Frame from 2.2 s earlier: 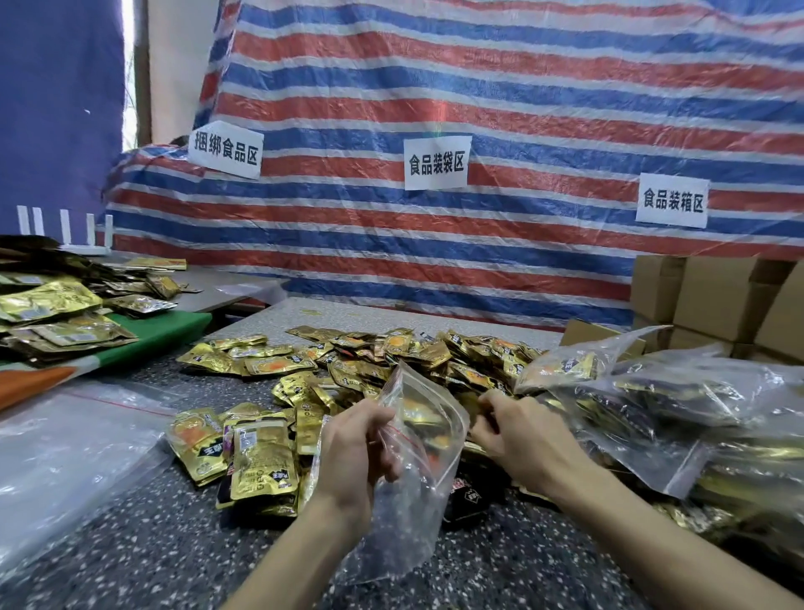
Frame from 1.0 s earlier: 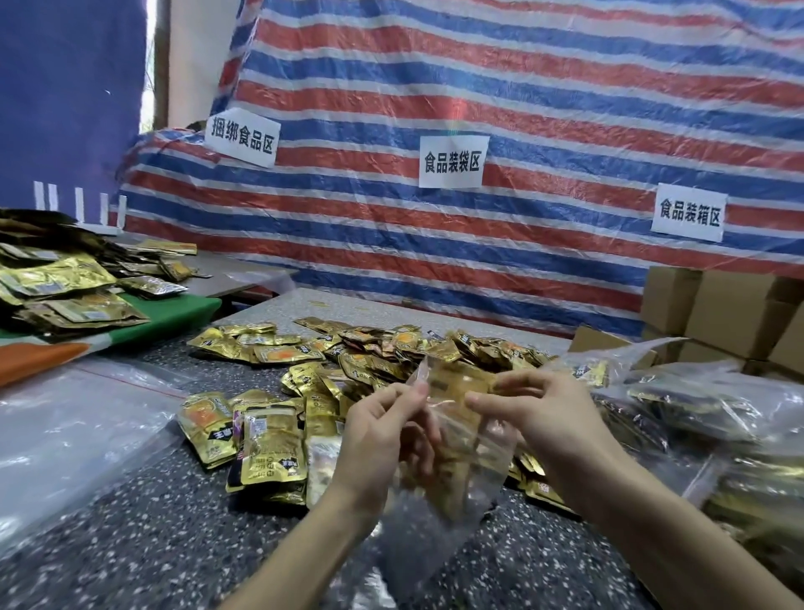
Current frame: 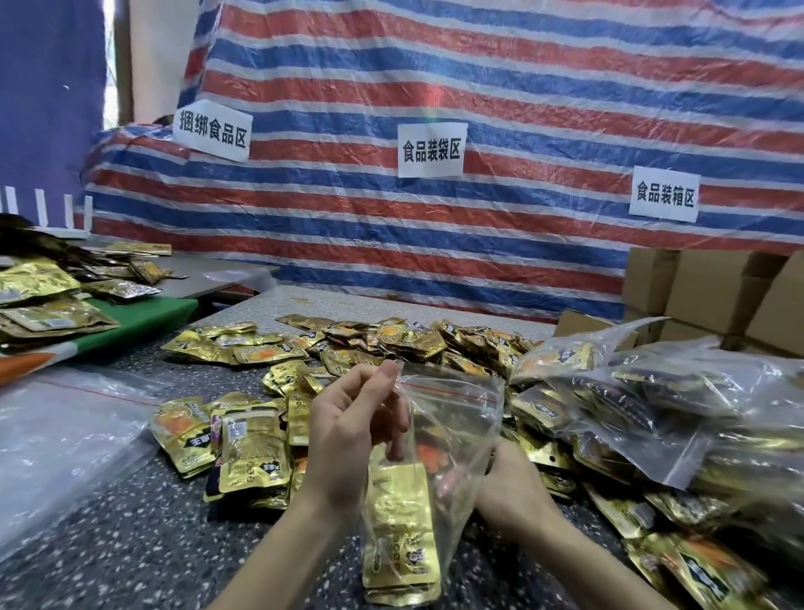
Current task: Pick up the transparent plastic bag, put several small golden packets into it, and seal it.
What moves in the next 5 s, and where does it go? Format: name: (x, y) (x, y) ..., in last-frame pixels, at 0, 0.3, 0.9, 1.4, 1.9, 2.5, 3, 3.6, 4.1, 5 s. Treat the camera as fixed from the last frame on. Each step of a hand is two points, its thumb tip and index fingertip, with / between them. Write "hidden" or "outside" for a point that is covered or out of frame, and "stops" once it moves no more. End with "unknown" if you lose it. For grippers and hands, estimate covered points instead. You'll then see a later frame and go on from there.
clear zip bag with red seal line: (430, 478) (429, 480) (434, 488) (426, 484) (424, 474) (466, 463) (464, 472) (476, 461) (484, 466) (463, 467)
small bunch of golden packets: (401, 532) (399, 535) (403, 537) (398, 570) (397, 573) (489, 562) (496, 548) (523, 543) (528, 547) hidden
black and orange snack packet: (446, 475) (490, 436) (492, 345) (415, 508) (412, 504) (453, 508) (480, 512) (537, 526) (521, 516) (486, 516)
left hand: (400, 371)/(398, 407) (402, 373)/(401, 411) (408, 376)/(405, 409) (400, 367)/(402, 399) (373, 365)/(387, 393) (409, 383)/(425, 391) (424, 381)/(414, 373) (385, 354)/(380, 336) (401, 343)/(403, 352) (404, 366)/(396, 393)
right hand: (433, 482)/(450, 459) (502, 456)/(501, 402) (514, 326)/(512, 275) (445, 371)/(451, 381) (490, 403)/(488, 407) (533, 367)/(533, 364) (557, 377)/(563, 353) (610, 374)/(568, 374) (592, 378)/(567, 387) (565, 365)/(561, 344)

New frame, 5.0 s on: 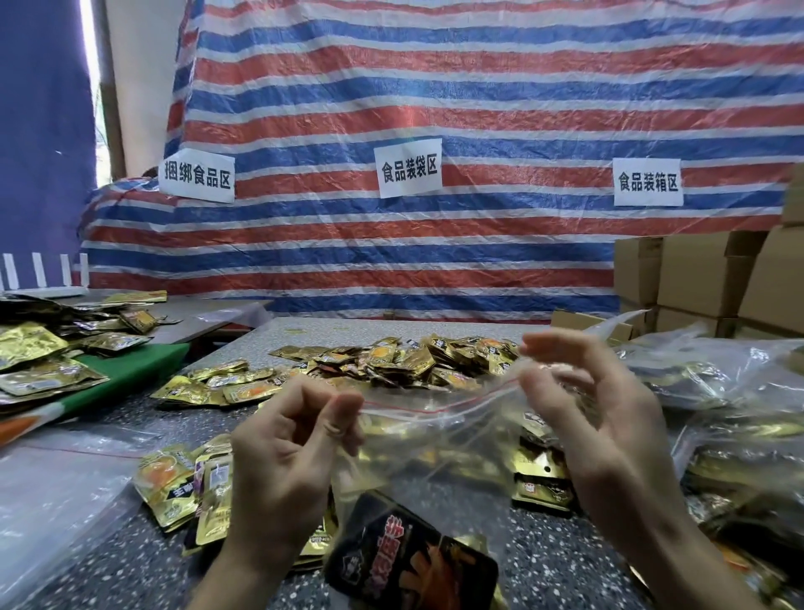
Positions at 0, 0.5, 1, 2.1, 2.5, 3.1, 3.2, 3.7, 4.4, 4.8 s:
clear zip bag with red seal line: (425, 497) (396, 505) (400, 506) (394, 500) (396, 509) (390, 500) (393, 501) (405, 506) (427, 510) (428, 505)
black and orange snack packet: (412, 560) (389, 562) (391, 555) (388, 562) (383, 565) (386, 576) (387, 578) (389, 588) (413, 586) (416, 588)
left hand: (356, 396)/(352, 425) (363, 405)/(365, 412) (370, 406)/(383, 432) (360, 403)/(371, 429) (372, 410)/(383, 440) (330, 393)/(351, 424) (326, 392)/(348, 419) (321, 390)/(345, 410) (334, 394)/(363, 421) (336, 388)/(360, 402)
right hand: (514, 378)/(514, 355) (358, 428)/(369, 421) (362, 434)/(383, 430) (389, 422)/(404, 427) (380, 428)/(384, 432) (382, 403)/(384, 408) (402, 402)/(399, 408) (497, 411)/(487, 423) (542, 416)/(557, 431) (461, 594)/(447, 466)

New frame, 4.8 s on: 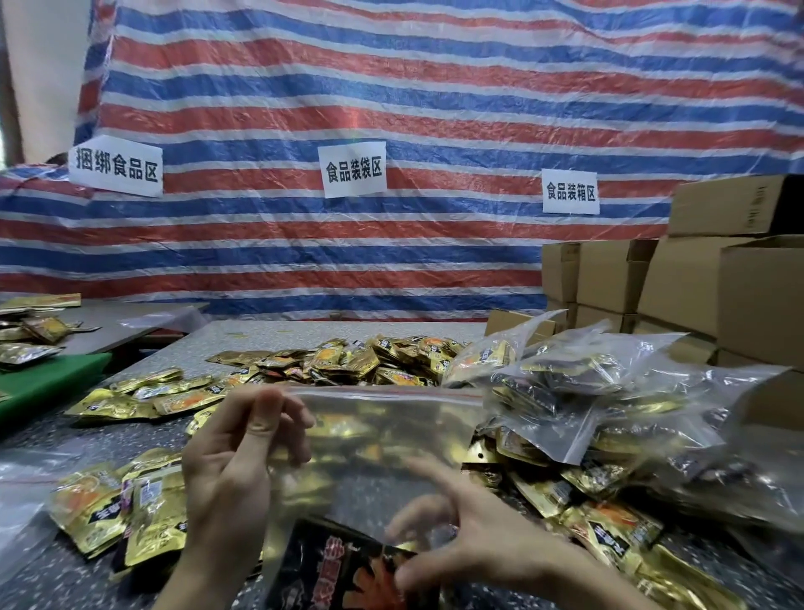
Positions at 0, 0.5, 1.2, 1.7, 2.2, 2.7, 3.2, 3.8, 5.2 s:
clear zip bag with red seal line: (367, 497) (466, 349) (569, 333) (537, 325) stops
black and orange snack packet: (354, 572) (468, 380) hidden hidden hidden hidden hidden hidden hidden
clear zip bag: hidden hidden hidden hidden hidden outside (74, 494) (323, 522) (362, 496)
left hand: (276, 394)/(300, 406) (346, 431)/(327, 371) (393, 460)/(392, 423) (360, 451)/(365, 437) (113, 460)/(116, 444) (2, 521)/outside (198, 379)/(192, 382) (407, 501)/(398, 504) (342, 452)/(338, 492)
right hand: (398, 575)/(388, 460) (488, 377)/(483, 399) (577, 304)/(614, 275) (392, 470)/(387, 457) (400, 468)/(396, 462) (407, 466)/(403, 461) (413, 449)/(416, 437) (406, 431)/(411, 475) (439, 435)/(445, 460)

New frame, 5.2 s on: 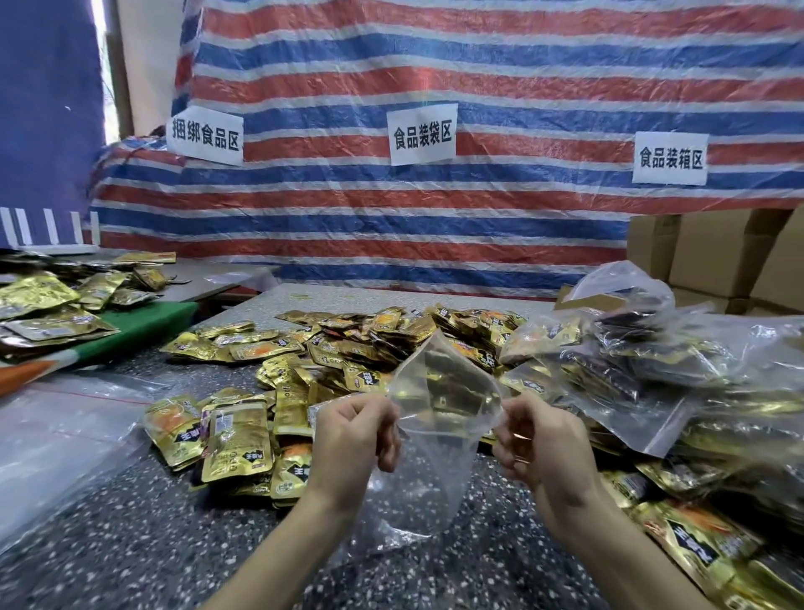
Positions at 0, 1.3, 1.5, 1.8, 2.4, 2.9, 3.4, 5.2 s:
clear zip bag: (415, 453) (391, 457) (396, 459) (407, 465) (380, 482) (360, 486) (433, 426) (437, 429)
golden snack packet: hidden (480, 343) (496, 297) (459, 362) (461, 396) (423, 465) (427, 449) (421, 449)
left hand: (397, 407)/(391, 445) (413, 410)/(406, 450) (420, 407)/(409, 449) (419, 410)/(419, 449) (431, 405)/(426, 444) (420, 390)/(424, 430) (395, 379)/(394, 420) (381, 388)/(385, 386)
right hand: (499, 404)/(505, 429) (492, 334)/(492, 359) (535, 289)/(516, 312) (495, 341)/(482, 361) (470, 397)/(480, 388) (448, 450)/(443, 429) (485, 400)/(464, 368) (456, 380)/(458, 367)

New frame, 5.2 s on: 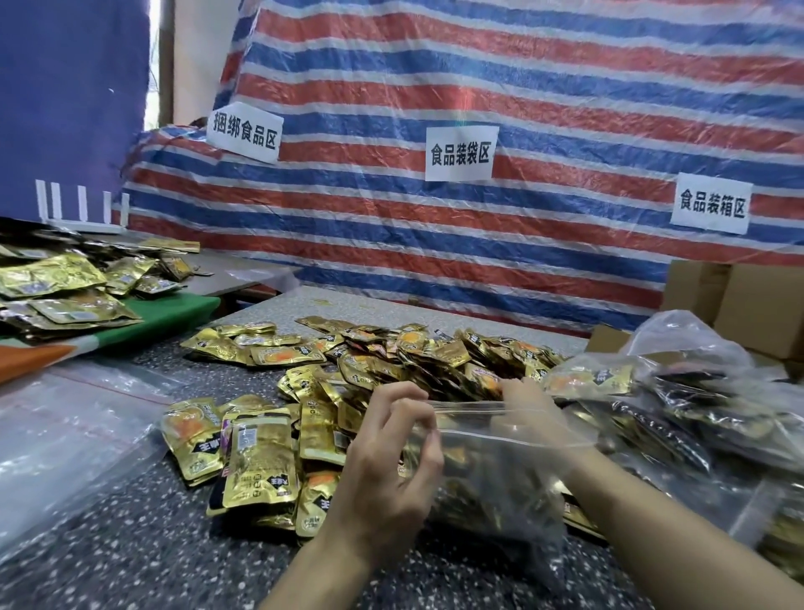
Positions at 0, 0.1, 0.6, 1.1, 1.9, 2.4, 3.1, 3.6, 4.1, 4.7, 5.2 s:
clear zip bag: (496, 484) (497, 485) (509, 491) (524, 509) (496, 519) (511, 504) (501, 500) (501, 509) (514, 509) (508, 523) (511, 501)
golden snack packet: (477, 506) (481, 503) (492, 513) (507, 533) (502, 536) (493, 532) (498, 521) (509, 539) (524, 551) (514, 582) (523, 575)
stack of golden snack packets: hidden hidden (500, 369) (522, 376) (507, 380) (574, 325) (539, 380) (521, 428) (524, 446) (509, 487) (493, 509)
left hand: (433, 427)/(439, 426) (435, 429)/(441, 428) (438, 435)/(448, 428) (460, 458)/(478, 404) (442, 442)/(428, 360) (450, 441)/(460, 429) (452, 458)/(473, 407) (450, 428)/(480, 409) (460, 408)/(495, 398) (447, 398)/(485, 408) (431, 380)/(479, 398)
right hand: (494, 418)/(495, 403) (508, 417)/(503, 410) (522, 352)/(530, 354) (553, 336)/(525, 354) (465, 376)/(452, 372) (572, 298)/(540, 286) (516, 380)/(517, 365) (500, 465)/(494, 413) (499, 488)/(493, 437) (545, 513)/(537, 498) (634, 431)/(605, 452)

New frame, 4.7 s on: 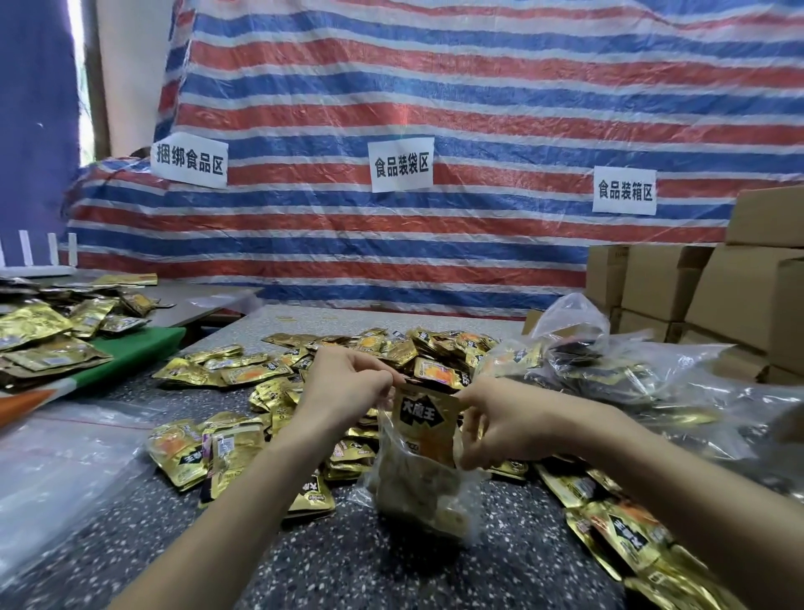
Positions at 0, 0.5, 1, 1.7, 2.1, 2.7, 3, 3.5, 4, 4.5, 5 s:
clear zip bag: (425, 468) (425, 452) (429, 459) (431, 458) (434, 462) (444, 482) (447, 482) (446, 479) stops
golden snack packet: (430, 506) (435, 499) (448, 514) (466, 515) (390, 510) stops
stack of golden snack packets: (425, 443) (413, 460) (409, 466) (434, 471) (434, 477) (439, 493) stops
left hand: (379, 386)/(404, 390) (363, 375)/(398, 383) (382, 387)/(388, 390) (368, 381)/(369, 382) (377, 381)/(372, 386) (394, 398)/(393, 393) (405, 393)/(400, 397) (398, 392)/(400, 395) (380, 386)/(382, 391) stops
right hand: (453, 457)/(438, 445) (510, 391)/(484, 407) (494, 417)/(496, 430) (497, 387)/(493, 353) (483, 390)/(467, 379) (397, 390)/(397, 392) (399, 397)/(398, 400) (406, 397)/(404, 401) (446, 400)/(461, 414) (506, 418)/(517, 430) (530, 429)/(537, 439)

